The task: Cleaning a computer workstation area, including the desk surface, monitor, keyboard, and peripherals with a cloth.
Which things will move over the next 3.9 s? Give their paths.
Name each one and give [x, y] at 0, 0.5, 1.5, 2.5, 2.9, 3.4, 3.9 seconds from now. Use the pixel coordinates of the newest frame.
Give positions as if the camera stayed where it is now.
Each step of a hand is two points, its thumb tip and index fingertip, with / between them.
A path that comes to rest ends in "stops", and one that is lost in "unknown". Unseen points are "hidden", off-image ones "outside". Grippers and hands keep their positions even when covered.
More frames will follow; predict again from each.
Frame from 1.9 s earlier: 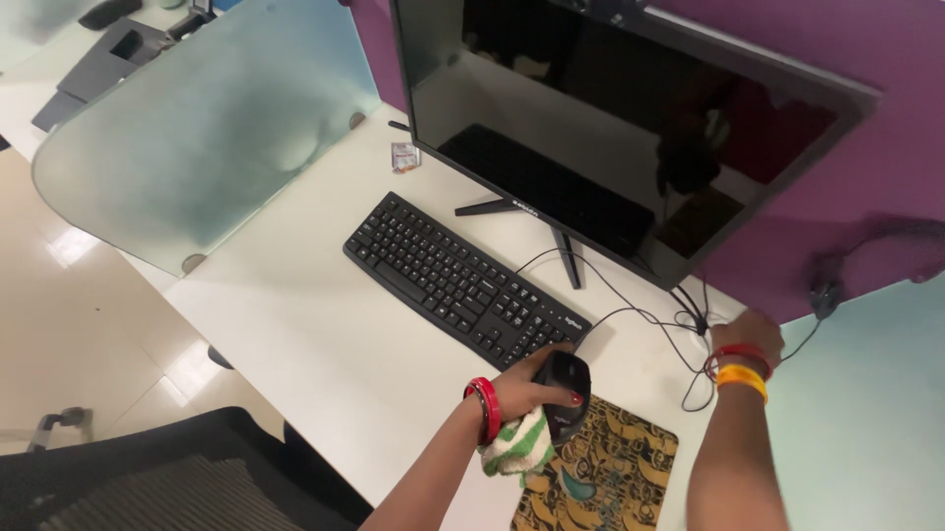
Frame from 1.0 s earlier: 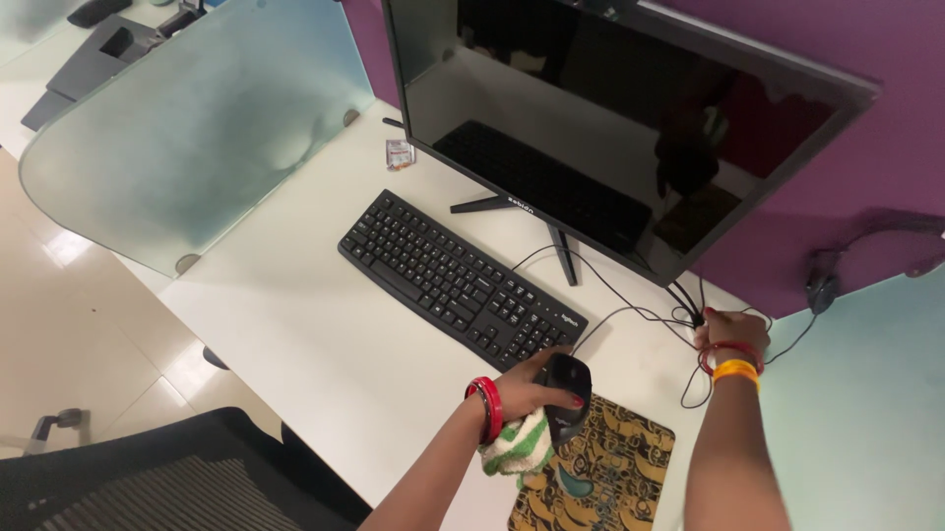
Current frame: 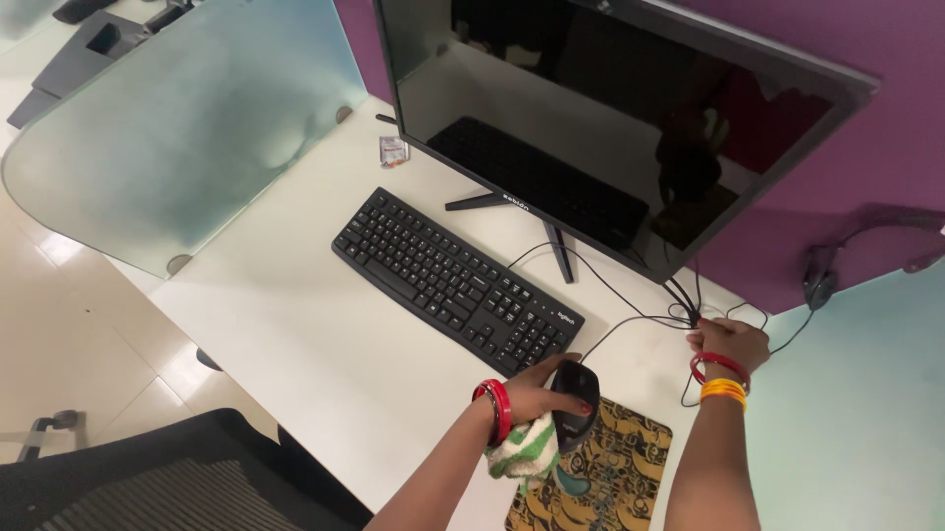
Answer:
green and white striped cloth: [524, 448] [532, 448] [537, 446] [540, 445] [544, 443] stops
black wired mouse: [574, 400] [581, 396] [583, 392] [587, 393] [590, 388] stops
left hand: [585, 413]/[577, 356] [592, 408]/[584, 353] [593, 398]/[584, 348] [597, 399]/[589, 351] [601, 395]/[594, 348] stops
right hand: [706, 320]/[711, 323] [704, 347]/[710, 340] [691, 326]/[698, 329] [697, 326]/[698, 330] [679, 332]/[688, 328] [676, 349]/[694, 337] [662, 346]/[688, 328]

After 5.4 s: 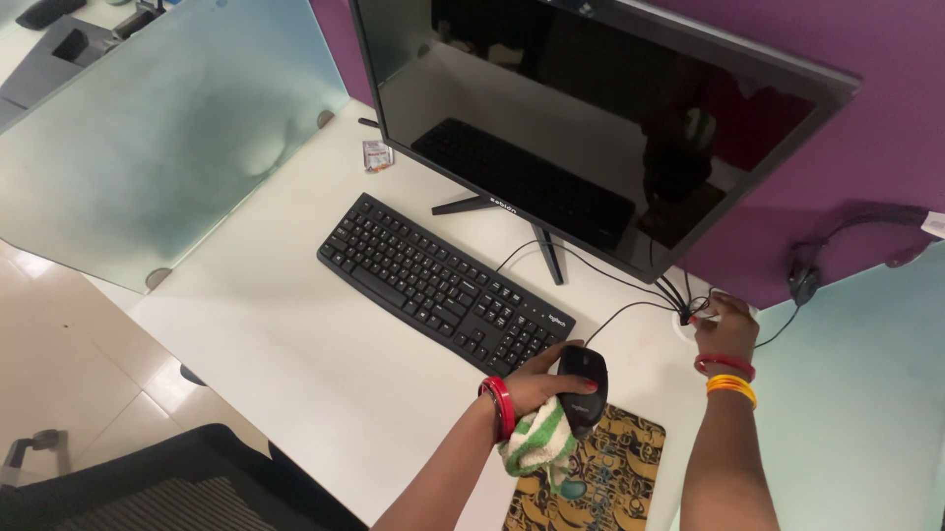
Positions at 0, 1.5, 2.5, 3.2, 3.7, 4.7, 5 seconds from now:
black wired mouse: [582, 385] [579, 400] [586, 398] [587, 401] [585, 402] [592, 411] [589, 412]
left hand: [592, 390]/[587, 345] [590, 401]/[586, 358] [596, 402]/[593, 363] [598, 406]/[592, 365] [595, 405]/[592, 364] [602, 415]/[595, 374] [599, 415]/[591, 372]
right hand: [703, 317]/[707, 302] [690, 309]/[691, 308] [681, 310]/[684, 306] [688, 312]/[686, 311] [686, 306]/[706, 304] [694, 296]/[701, 291] [693, 301]/[700, 299]

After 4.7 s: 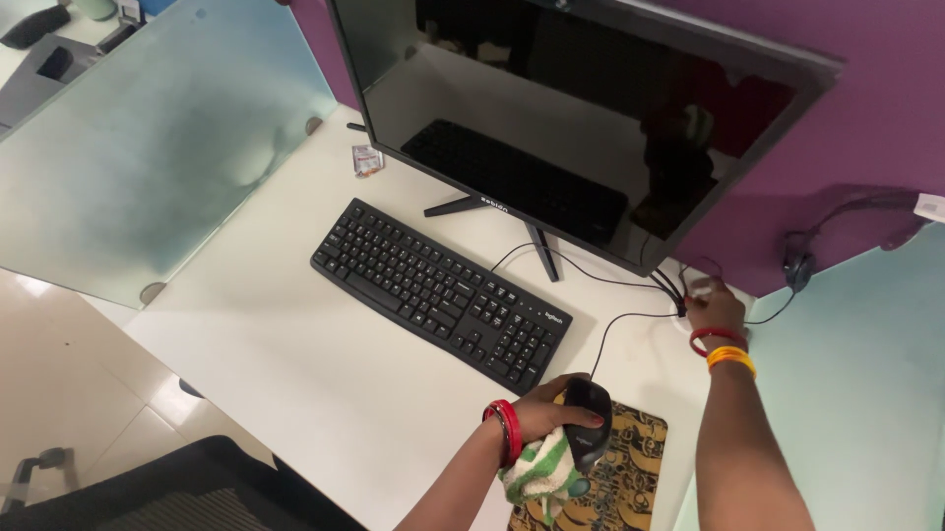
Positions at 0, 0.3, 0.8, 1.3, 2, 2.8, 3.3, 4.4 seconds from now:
right hand: [686, 298]/[692, 293] [684, 303]/[691, 301] [681, 299]/[689, 300] [688, 299]/[698, 297] [708, 300]/[705, 291] [686, 313]/[685, 310] [690, 319]/[691, 315] [681, 336]/[680, 317]

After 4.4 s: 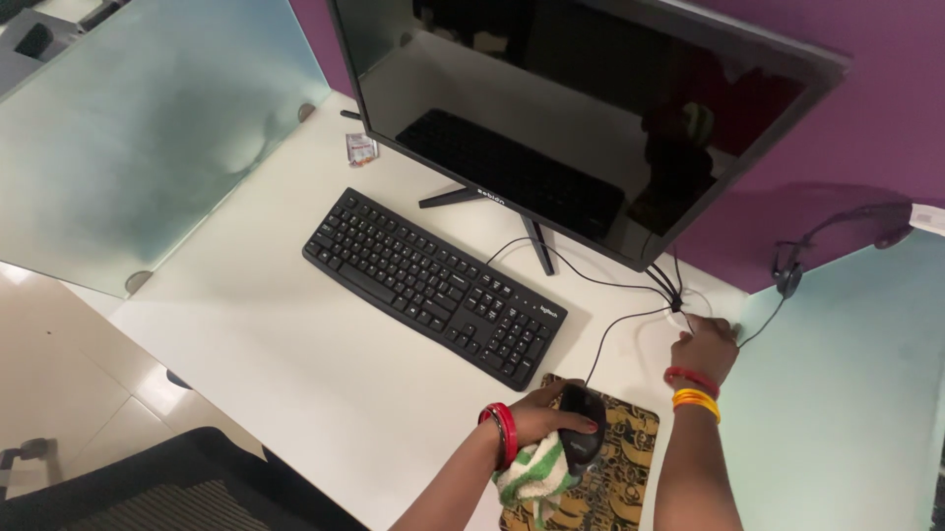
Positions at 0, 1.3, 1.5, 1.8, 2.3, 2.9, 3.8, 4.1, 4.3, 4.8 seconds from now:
green and white striped cloth: [534, 473] [534, 473] [534, 474] [530, 475] [530, 485] [542, 488] [438, 439] [396, 411] [399, 393] outside
black wired mouse: [580, 423] [581, 423] [582, 426] [576, 427] [572, 450] [581, 443] [608, 407] [514, 389] stops
black and gold patterned mouse pad: [582, 465] [582, 465] [582, 465] [582, 465] [586, 490] [610, 416] [450, 376] stops
thin black cables: [681, 308] [682, 309] [680, 307] [679, 309] [667, 284] stops
left hand: [591, 428]/[587, 388] [590, 429]/[587, 390] [591, 431]/[589, 394] [587, 429]/[582, 390] [587, 440]/[583, 419] [595, 443]/[582, 422] [475, 396]/[471, 391] [432, 361]/[433, 361] [401, 310]/[417, 323] [163, 401]/[219, 353]
right hand: [688, 337]/[688, 318] [697, 335]/[703, 335] [687, 322]/[689, 320] [687, 315]/[710, 307] [621, 428]/[661, 428] [669, 370]/[693, 374] [581, 392]/[645, 393] [482, 387]/[550, 361] [396, 377]/[424, 329] [49, 529]/[68, 468]

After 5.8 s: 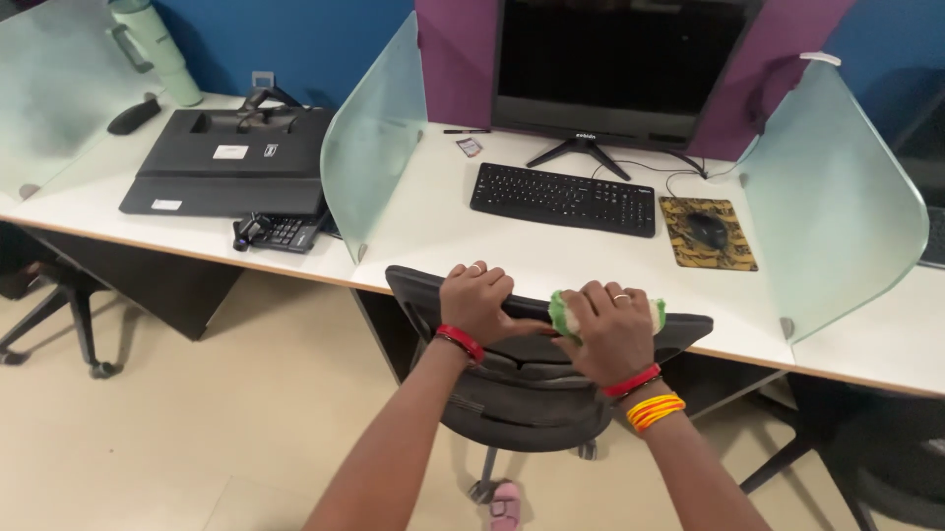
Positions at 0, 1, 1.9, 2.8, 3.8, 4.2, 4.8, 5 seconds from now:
green and white striped cloth: [605, 313] [621, 305] [603, 293] [663, 317] outside outside outside outside
black mesh office chair: [534, 369] [553, 366] [547, 355] [508, 396] hidden hidden hidden hidden
left hand: [548, 329]/[501, 300] [554, 292]/[513, 293] [518, 262]/[504, 278] [426, 319]/[391, 262] outside outside outside outside
right hand: [556, 343]/[564, 296] [563, 300]/[587, 292] [555, 277]/[576, 282] [592, 271]/[615, 283] outside outside outside outside

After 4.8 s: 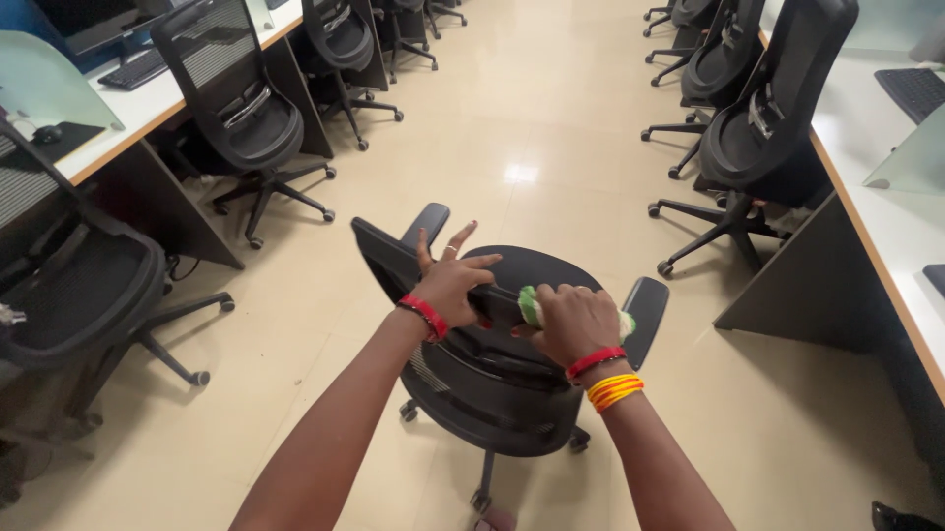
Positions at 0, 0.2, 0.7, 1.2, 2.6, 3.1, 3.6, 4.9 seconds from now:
green and white striped cloth: [569, 313] [613, 299] [762, 301] [926, 300] outside outside hidden outside
black mesh office chair: [498, 351] [537, 339] [673, 335] [786, 336] [852, 342] [814, 364] stops
black monitor with white stickers on its back: [936, 280] [936, 280] [936, 280] [936, 280] [936, 280] [936, 280] outside outside
left hand: [475, 321]/[488, 297] [521, 302]/[531, 279] [675, 277]/[677, 255] [828, 281]/[829, 245] outside outside outside outside
right hand: [518, 333]/[546, 309] [558, 314]/[591, 297] [704, 288]/[746, 291] [858, 277]/[910, 285] outside outside [910, 404]/[894, 415] outside

